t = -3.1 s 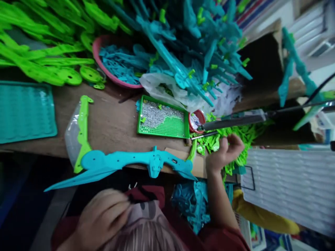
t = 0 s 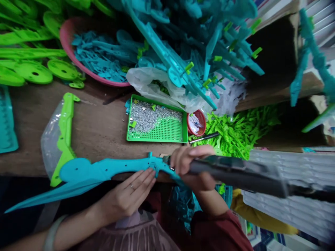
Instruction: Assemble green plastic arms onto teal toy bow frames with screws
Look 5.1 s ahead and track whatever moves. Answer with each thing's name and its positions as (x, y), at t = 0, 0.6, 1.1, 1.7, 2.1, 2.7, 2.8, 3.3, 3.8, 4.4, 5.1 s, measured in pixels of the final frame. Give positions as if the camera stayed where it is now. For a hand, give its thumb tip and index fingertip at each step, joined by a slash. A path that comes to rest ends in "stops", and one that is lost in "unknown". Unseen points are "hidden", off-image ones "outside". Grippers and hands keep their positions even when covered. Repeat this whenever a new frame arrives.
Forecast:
teal toy bow frame with green arms: (147, 165) (152, 170) (152, 170) (152, 170) (152, 170) (148, 169) (148, 168) (153, 170) (153, 170) (153, 170) (146, 165)
gray electric screwdriver: (233, 174) (295, 203) outside outside outside (222, 224) (219, 231) (291, 235) (257, 157) (222, 117) (245, 127)
left hand: (144, 192)/(156, 180) (165, 177)/(169, 161) (165, 187)/(176, 185) (162, 191)/(173, 188) (163, 200)/(169, 204) (146, 180)/(158, 172) (145, 181)/(158, 172) (140, 162)/(148, 150) (115, 47)/(101, 54) (175, 174)/(175, 173) (171, 182)/(176, 185)
right hand: (193, 172)/(185, 155) (283, 203)/(263, 180) outside/(286, 237) outside/(262, 246) (248, 250)/(240, 249) (181, 214)/(178, 190) (175, 220)/(174, 199) (240, 231)/(230, 197) (216, 151)/(221, 141) (204, 111)/(202, 109) (207, 137)/(212, 124)

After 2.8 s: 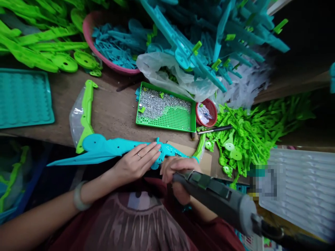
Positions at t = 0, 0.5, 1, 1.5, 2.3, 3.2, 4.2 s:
teal toy bow frame with green arms: (153, 150) (158, 152) (158, 152) (158, 152) (152, 148) (149, 157) (149, 157)
gray electric screwdriver: (215, 195) (287, 196) (267, 139) (230, 101) (256, 109) (256, 109) (258, 105)
small teal plastic cover: hidden hidden hidden (178, 156) hidden (165, 185) hidden
left hand: (151, 163)/(163, 156) (146, 141)/(154, 132) (126, 36)/(114, 45) (179, 157)/(180, 158) (174, 164)/(179, 168) (164, 183)/(166, 187) (173, 156)/(174, 157)
right hand: (174, 187)/(174, 171) (236, 198)/(228, 166) (222, 136)/(227, 126) (211, 96)/(210, 95) (213, 121)/(218, 108) (149, 113)/(150, 100) (239, 108)/(230, 101)

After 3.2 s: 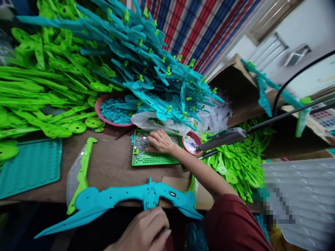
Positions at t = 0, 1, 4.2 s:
gray electric screwdriver: (224, 139) (214, 139) (200, 140)
left hand: (164, 227)/(166, 233) (171, 192)/(171, 193) unknown
right hand: (144, 153)/(144, 141) (206, 144)/(202, 137) (195, 142)/(193, 141)

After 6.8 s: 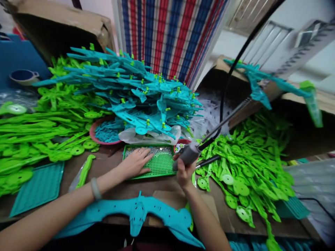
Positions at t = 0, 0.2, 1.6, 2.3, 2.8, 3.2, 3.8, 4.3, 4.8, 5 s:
teal toy bow frame with green arms: (137, 209) (137, 209) hidden hidden hidden (129, 208) (129, 208) (133, 210) stops
gray electric screwdriver: (187, 155) (188, 156) (183, 150) (183, 150) (187, 156) (167, 151) (160, 150) (168, 172) (157, 196) (152, 206)
left hand: (150, 168)/(152, 155) (149, 161)/(154, 152) unknown
right hand: (177, 160)/(177, 156) (178, 159)/(177, 157) (174, 159)/(176, 150) (173, 156)/(178, 147) (182, 160)/(183, 155) (151, 155)/(156, 147) (146, 154)/(151, 147) (153, 176)/(156, 161) unknown

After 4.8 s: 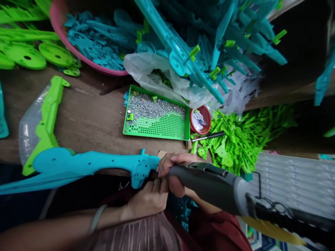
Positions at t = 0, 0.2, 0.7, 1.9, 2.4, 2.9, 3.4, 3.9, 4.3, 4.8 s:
teal toy bow frame with green arms: (139, 167) (140, 166) (140, 166) (139, 167) (139, 167) (140, 166) (141, 169) (133, 169) stops
gray electric screwdriver: (223, 185) (210, 195) (198, 110) (232, 199) (221, 158) (212, 124) (194, 114) (253, 195) (234, 201) (249, 156)
small teal plastic cover: (163, 166) (163, 167) (164, 167) hidden hidden (162, 166) (162, 166) (156, 166) stops
left hand: (163, 190)/(164, 183) (163, 188)/(165, 180) (166, 182)/(169, 172) (165, 188)/(169, 181) (165, 188)/(166, 186) (170, 185)/(173, 177) (178, 191)/(182, 184) (172, 189)/(178, 186) (169, 191)/(174, 190) (172, 191)/(178, 185)

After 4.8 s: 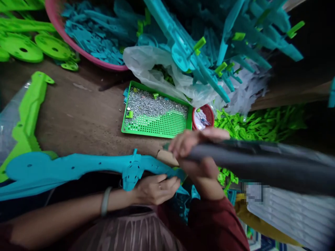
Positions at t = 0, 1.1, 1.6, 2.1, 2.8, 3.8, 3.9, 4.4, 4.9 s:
teal toy bow frame with green arms: (132, 168) (127, 168) (129, 163) (124, 164) (113, 164) (132, 161) stops
gray electric screwdriver: (256, 164) (289, 210) (239, 199) (242, 159) (281, 161) (206, 118) (204, 116) (197, 109) outside
left hand: (171, 193)/(178, 188) (167, 198)/(169, 194) (165, 198)/(167, 196) unknown
right hand: (204, 163)/(203, 137) (236, 186)/(239, 168) (204, 195)/(204, 178) (223, 175)/(215, 159) (257, 158)/(251, 149) (178, 113)/(184, 104) (175, 112)/(180, 103) (168, 104)/(173, 101) (244, 216)/(248, 200)

